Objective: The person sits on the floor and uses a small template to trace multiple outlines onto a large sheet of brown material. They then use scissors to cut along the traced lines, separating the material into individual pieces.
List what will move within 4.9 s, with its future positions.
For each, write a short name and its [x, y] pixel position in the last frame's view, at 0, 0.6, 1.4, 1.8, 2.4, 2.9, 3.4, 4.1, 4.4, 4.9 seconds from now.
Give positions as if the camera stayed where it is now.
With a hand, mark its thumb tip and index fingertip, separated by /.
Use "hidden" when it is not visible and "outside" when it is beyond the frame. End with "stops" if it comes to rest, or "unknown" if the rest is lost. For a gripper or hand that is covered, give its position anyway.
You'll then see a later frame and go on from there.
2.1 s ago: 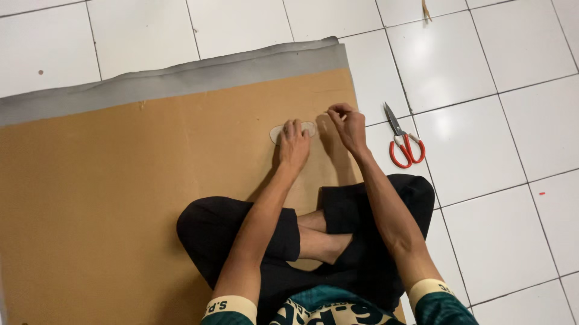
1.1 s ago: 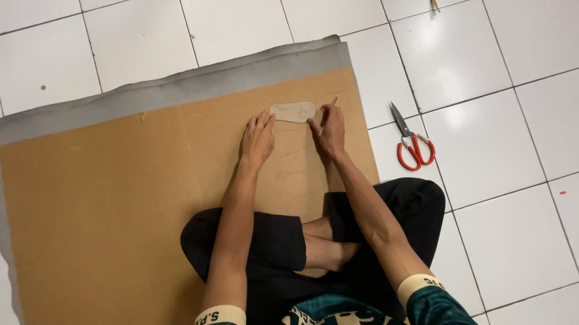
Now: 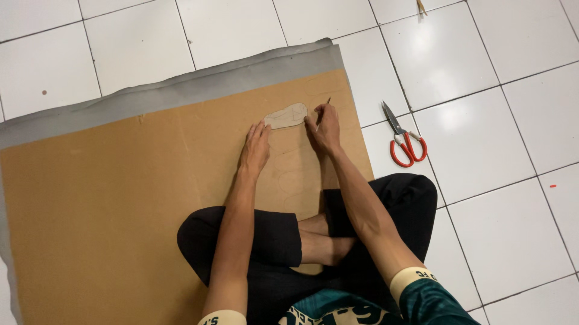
thin pen refill: [324, 107] [328, 104] [330, 102] [330, 101] [331, 100] [331, 99] [331, 99] [333, 85] [282, 90] [271, 96]
left hand: [263, 140]/[269, 124] [266, 138]/[271, 121] [268, 137]/[274, 121] [268, 135]/[275, 119] [268, 135]/[274, 119] [269, 134]/[275, 118] [277, 128]/[275, 117] [295, 122]/[299, 106] [294, 132]/[290, 112] [297, 126]/[282, 113]
right hand: [306, 116]/[317, 106] [306, 115]/[320, 104] [308, 113]/[322, 102] [309, 112]/[323, 101] [308, 111]/[323, 100] [308, 111]/[323, 101] [309, 110]/[323, 99] [323, 82]/[319, 81] [274, 91]/[278, 89] [267, 101]/[269, 94]

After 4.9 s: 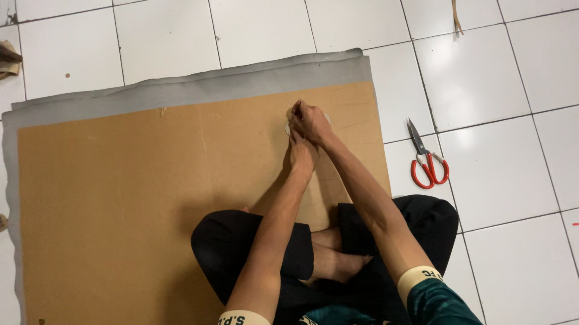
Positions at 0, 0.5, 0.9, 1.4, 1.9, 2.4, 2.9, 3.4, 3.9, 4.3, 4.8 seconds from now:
small beige sole-shaped template: [308, 124] [304, 127] [312, 125] [312, 124] [306, 128] [307, 126] [308, 124] [307, 128] [303, 197] [339, 142] [297, 107]
thin pen refill: [295, 110] [321, 103] [336, 122] [309, 134] [308, 125] [299, 123] [286, 115] [345, 111] [344, 191] [362, 169] [337, 98]
left hand: [317, 141]/[303, 125] [314, 142]/[317, 124] [309, 133]/[317, 126] [301, 127]/[310, 127] [322, 148]/[319, 128] [321, 147]/[320, 129] [317, 139]/[316, 119] [313, 137]/[311, 123] [318, 209]/[310, 183] [336, 126]/[333, 120] [281, 121]/[272, 107]
right hand: [290, 115]/[294, 108] [320, 106]/[319, 99] [330, 125]/[333, 122] [302, 134]/[307, 131] [305, 130]/[308, 126] [292, 132]/[297, 127] [282, 116]/[284, 112] [341, 110]/[343, 106] [338, 193]/[341, 182] [362, 162]/[364, 156] [327, 96]/[335, 86]

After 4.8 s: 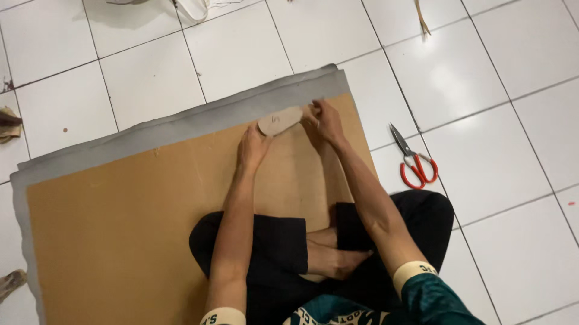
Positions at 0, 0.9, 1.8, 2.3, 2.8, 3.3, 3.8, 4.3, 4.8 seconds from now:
thin pen refill: [318, 106] [332, 107] [331, 109] [332, 108] [332, 108] [333, 107] [333, 108] [313, 97] [284, 105]
left hand: [268, 135]/[257, 123] [277, 147]/[272, 128] [279, 147]/[273, 130] [279, 147]/[272, 129] [278, 147]/[273, 129] [279, 147]/[273, 129] [284, 137]/[282, 123] [296, 135]/[293, 117] [297, 137]/[291, 119]
right hand: [307, 106]/[314, 95] [309, 119]/[325, 107] [308, 120]/[325, 109] [309, 120]/[326, 109] [310, 121]/[326, 109] [310, 120]/[326, 108] [310, 120]/[325, 108] [304, 97]/[302, 95] [278, 108]/[278, 107]

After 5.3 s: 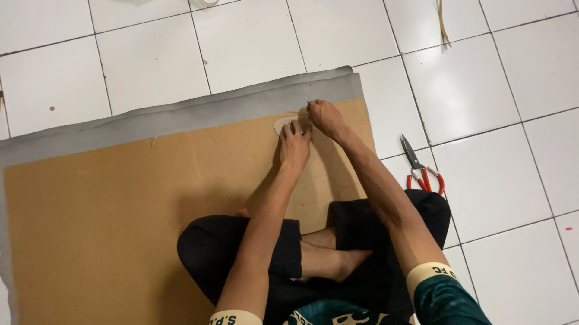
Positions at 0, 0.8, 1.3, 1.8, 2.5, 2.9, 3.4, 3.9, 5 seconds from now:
small beige sole-shaped template: [294, 125] [301, 125] [299, 124] [295, 126] [299, 123] [295, 125] [259, 160] [261, 179] [260, 178]
thin pen refill: [309, 107] [313, 128] [333, 119] [295, 124] [274, 118] [289, 106] [384, 147] [330, 142] [322, 148]
left hand: [304, 137]/[308, 126] [292, 126]/[310, 124] [301, 127]/[309, 125] [317, 148]/[312, 132] [314, 146]/[311, 128] [315, 147]/[310, 127] [271, 163]/[262, 145] [275, 177]/[265, 163] [270, 178]/[267, 163]
right hand: [307, 110]/[307, 106] [310, 133]/[313, 129] [318, 122]/[319, 118] [290, 135]/[290, 130] [270, 123]/[274, 120] [285, 109]/[286, 106] [369, 144]/[368, 142] [314, 141]/[316, 139] [309, 146]/[313, 146]

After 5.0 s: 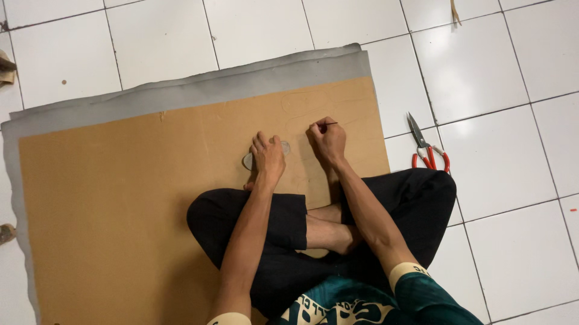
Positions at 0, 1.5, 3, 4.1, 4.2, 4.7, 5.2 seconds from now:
small beige sole-shaped template: [266, 154] [269, 160] [293, 234] [283, 227] [286, 227] [297, 227] [294, 230]
thin pen refill: [327, 124] [344, 171] [381, 201] [342, 185] [345, 182] [359, 216] [366, 210]
left hand: [275, 154]/[273, 140] [283, 156]/[278, 139] [307, 222]/[295, 212] [292, 225]/[288, 216] [292, 228]/[289, 218] [302, 228]/[301, 221] [300, 228]/[298, 223]
right hand: [315, 122]/[318, 122] [329, 168]/[331, 169] [361, 187]/[359, 181] [329, 184]/[331, 182] [328, 182]/[331, 180] [342, 211]/[344, 209] [345, 204]/[346, 205]

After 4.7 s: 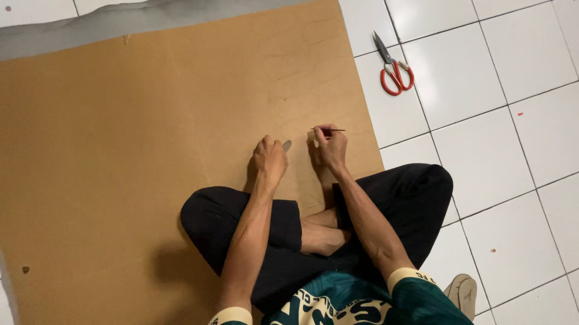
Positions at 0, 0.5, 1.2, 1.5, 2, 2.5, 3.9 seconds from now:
small beige sole-shaped template: [275, 155] [272, 158] [272, 158] [274, 159] [268, 164] [269, 178] [278, 208]
thin pen refill: [333, 130] [338, 124] [326, 147] [352, 146] [329, 168] [358, 158] [335, 184]
left hand: [280, 155]/[278, 149] [277, 155]/[275, 151] [280, 158]/[274, 149] [277, 157]/[275, 151] [273, 164]/[268, 157] [277, 171]/[264, 163] [285, 204]/[275, 200]
right hand: [316, 127]/[318, 127] [319, 120]/[320, 123] [313, 143]/[316, 145] [334, 139]/[334, 142] [316, 167]/[318, 168] [341, 148]/[338, 152] [321, 180]/[325, 180]

